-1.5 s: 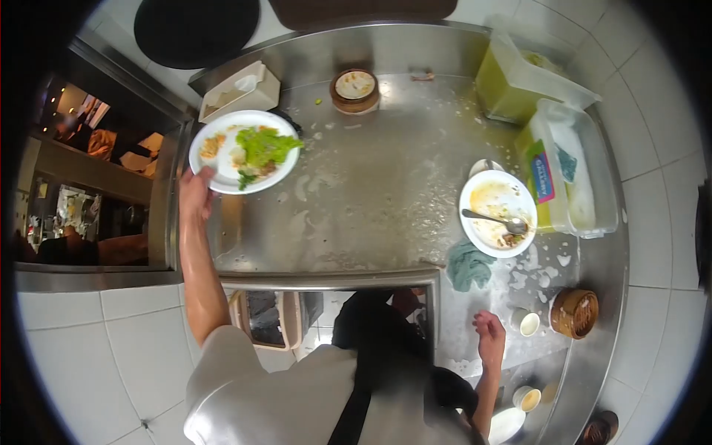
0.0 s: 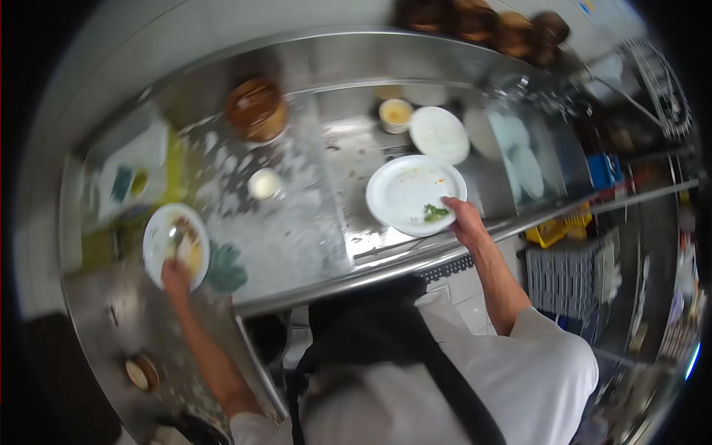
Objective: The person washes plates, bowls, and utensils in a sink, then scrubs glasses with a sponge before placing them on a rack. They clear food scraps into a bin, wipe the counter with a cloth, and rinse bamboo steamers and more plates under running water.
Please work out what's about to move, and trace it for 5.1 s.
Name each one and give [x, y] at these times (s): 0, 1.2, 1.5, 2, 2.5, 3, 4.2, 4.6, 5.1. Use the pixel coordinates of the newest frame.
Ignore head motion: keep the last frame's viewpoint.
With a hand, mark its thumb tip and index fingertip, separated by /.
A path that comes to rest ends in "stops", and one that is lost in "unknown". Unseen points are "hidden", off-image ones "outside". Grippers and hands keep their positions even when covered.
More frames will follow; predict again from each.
white plate with lettuce scraps: [416, 195] [436, 137] [436, 137] [436, 137] [436, 137] [436, 137] hidden hidden hidden
white plate with yellow sauce: [176, 247] [176, 247] [172, 255] [167, 409] [153, 392] [426, 210] [445, 133] stops
metal spoon and fork: [177, 245] [188, 401] outside outside [230, 425] hidden [284, 204] [284, 204] hidden
metal spoon: hidden hidden hidden hidden [165, 242] [165, 242] [399, 145] [279, 222] hidden
cream oval plate: [152, 287] [152, 287] [152, 287] [152, 287] [152, 287] [168, 250] [437, 140] [448, 169] [310, 235]
left hand: [178, 260]/[176, 261] [206, 402]/[205, 400] outside outside [221, 424]/[223, 413] [174, 258]/[178, 254] [405, 164]/[403, 167] [276, 225]/[276, 207] [292, 249]/[287, 245]
right hand: [443, 197]/[439, 195] [219, 237]/[225, 238] [191, 246]/[186, 243] [158, 403]/[159, 395] [152, 383]/[147, 370] [458, 206]/[453, 205] [447, 151]/[432, 138] [465, 181]/[446, 161] [336, 221]/[316, 192]

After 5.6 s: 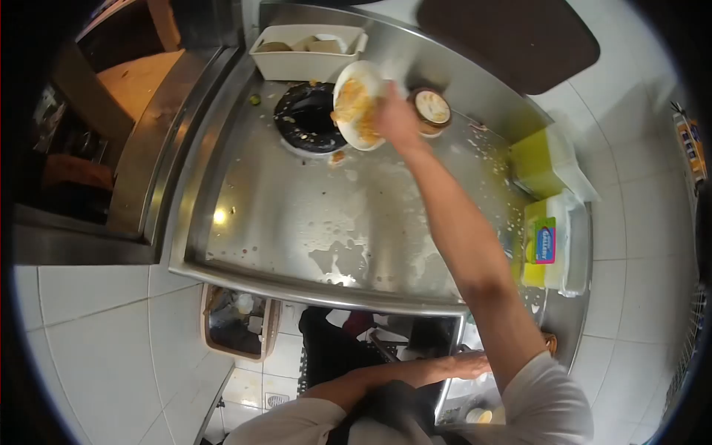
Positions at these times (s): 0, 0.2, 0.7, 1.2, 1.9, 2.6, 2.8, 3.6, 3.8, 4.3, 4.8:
metal spoon and fork: hidden hidden [370, 231] [513, 345] [470, 397] [463, 421] [465, 422] [484, 427] [481, 429] [543, 339] [587, 148]
cream oval plate: [359, 106] [339, 84] [496, 237] [475, 436] [442, 411] [423, 394] stops
small white cup: [512, 317] [512, 317] [512, 317] [512, 317] [512, 317] [512, 317] [511, 319] [500, 343] stops
green cloth: [477, 262] [477, 262] [477, 262] [477, 262] [477, 262] [477, 262] [477, 262] [477, 262] [477, 262] [482, 265] [333, 311]
left hand: [488, 364]/[497, 358] [477, 338]/[481, 337] [388, 219]/[392, 222] [508, 353]/[497, 356] [477, 400]/[474, 400] [485, 424]/[497, 420] [512, 331]/[528, 321] [495, 357]/[507, 346] [514, 369]/[527, 357] [474, 269]/[481, 262] [341, 329]/[341, 314]
right hand: [382, 111]/[384, 95] [345, 81]/[344, 63] [517, 254]/[522, 240] [477, 440]/[475, 438] [450, 424]/[446, 420] [470, 420]/[471, 420] [474, 419]/[475, 417] [487, 426]/[487, 422] [490, 428]/[490, 425] [477, 401]/[475, 400] [593, 151]/[582, 142]

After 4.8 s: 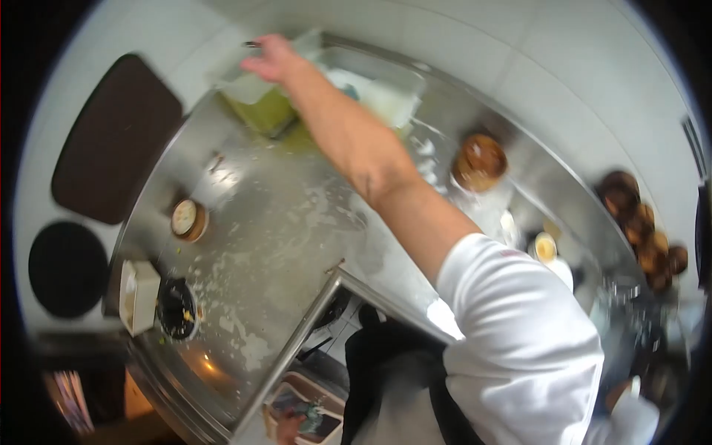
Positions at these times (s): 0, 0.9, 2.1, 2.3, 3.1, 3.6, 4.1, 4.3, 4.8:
bamboo steamer lid: [482, 158] [498, 286] hidden hidden hidden hidden hidden [462, 308] [462, 308]
bamboo steamer basket: [476, 175] [476, 175] [529, 323] [524, 324] [508, 317] [494, 315] [518, 330] [547, 350] [576, 303]
small white dish with orange sauce: hidden [501, 174] [511, 341] [503, 341] hidden hidden [519, 328] [547, 349] [573, 298]
left hand: [308, 414]/[304, 402] [482, 195]/[463, 176] [313, 414]/[312, 414] [302, 396]/[303, 395] [295, 394]/[291, 393] [331, 389]/[327, 385] [336, 422]/[337, 420] [384, 400]/[384, 393] [522, 341]/[521, 329]
right hand: [256, 38]/[252, 47] [521, 285]/[523, 285] [531, 316]/[529, 312] [516, 324]/[518, 312] [508, 315]/[517, 304] [505, 311]/[509, 305] [526, 328]/[525, 325] [557, 347]/[565, 330] [582, 301]/[580, 296]

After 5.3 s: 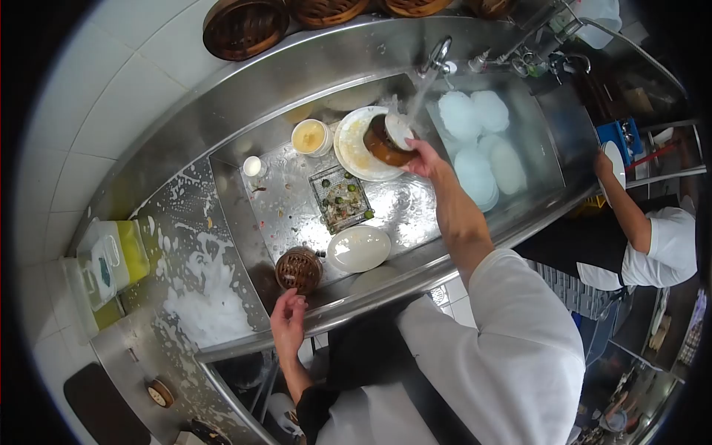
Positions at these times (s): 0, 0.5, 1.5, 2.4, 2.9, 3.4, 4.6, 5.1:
bamboo steamer basket: [389, 139] [388, 134] [391, 123] [415, 210] stops
small white dish with orange sauce: [399, 131] [382, 139] [279, 237] stops
beige trash bin with liner: [329, 411] [329, 411] [329, 411] [329, 411] [333, 405] [345, 396] stops
left hand: [300, 298]/[296, 289] [266, 315]/[265, 312] [268, 312]/[266, 310] [305, 399]/[308, 398] [360, 418]/[367, 421] [366, 421]/[362, 430] [355, 363]/[357, 362] [355, 368]/[357, 369]
right hand: [406, 138]/[397, 137] [393, 139]/[402, 115] [404, 125]/[416, 120] [394, 97]/[386, 99] [298, 425]/[293, 420] [331, 399]/[320, 395] [334, 398]/[329, 393] [336, 400]/[328, 395]

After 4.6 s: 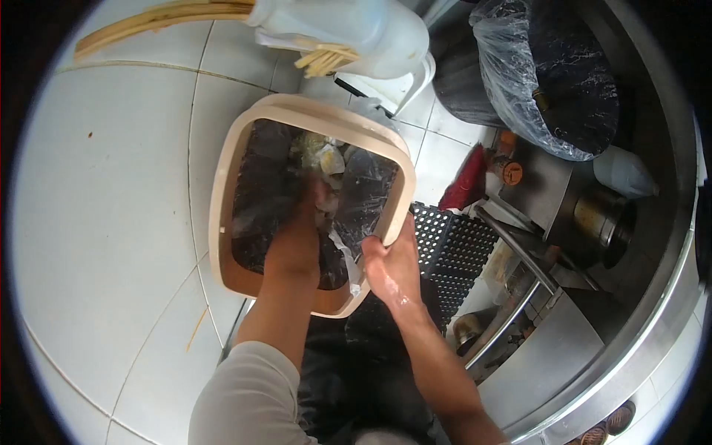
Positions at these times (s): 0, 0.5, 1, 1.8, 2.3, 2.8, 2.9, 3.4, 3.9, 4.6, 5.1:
green cloth: hidden hidden hidden [226, 268] [245, 270] [534, 381] [535, 398] [611, 356] [686, 244] stops
beige trash bin with liner: [311, 206] [304, 193] [293, 219] [300, 216] stops
left hand: [322, 179]/[320, 180] [303, 159]/[296, 157] [295, 186]/[283, 183] [196, 296]/[229, 282] [176, 358]/[207, 335] outside/[624, 438] outside/[624, 426] [618, 430]/[646, 404] unknown
right hand: [380, 236]/[389, 213] [362, 226]/[376, 196] [356, 233]/[405, 196] [178, 423]/[204, 378] [182, 354]/[213, 300] outside/[586, 419] outside/[576, 427] [627, 436]/[639, 410] [689, 300]/[687, 290] [656, 333]/[652, 327] [666, 292]/[662, 287]

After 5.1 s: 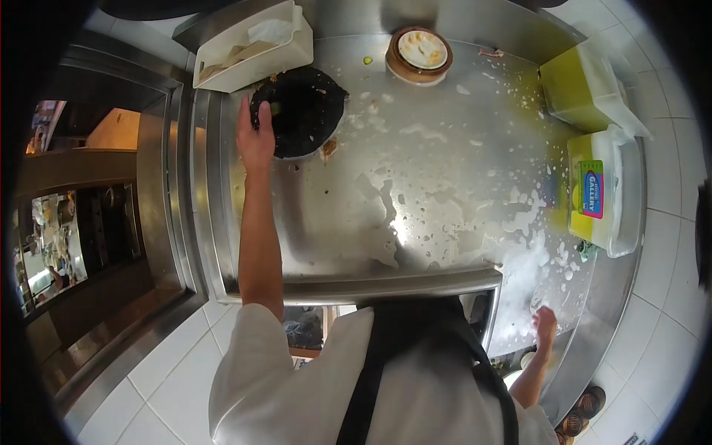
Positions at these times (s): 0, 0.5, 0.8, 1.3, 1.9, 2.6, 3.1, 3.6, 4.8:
bamboo steamer basket: [419, 57] [419, 57] [419, 57] [419, 57] [489, 116] [514, 376] [521, 366] [508, 343] hidden
small white dish with food stains: [422, 49] [422, 49] [422, 49] [422, 49] [492, 108] [516, 379] [519, 355] hidden hidden
left hand: [259, 107]/[247, 100] [365, 147]/[346, 134] [455, 168]/[457, 155] [448, 125]/[449, 114] [494, 111]/[486, 95] [547, 358]/[559, 348] [539, 329]/[549, 320] [349, 270]/[328, 258] [504, 130]/[502, 112]
right hand: [540, 309]/[540, 305] [535, 310]/[535, 305] [529, 322]/[530, 317] [529, 343]/[529, 340] [526, 345]/[526, 341] [514, 380]/[517, 383] [514, 369]/[526, 374] [507, 349]/[505, 346] [473, 411]/[472, 409]

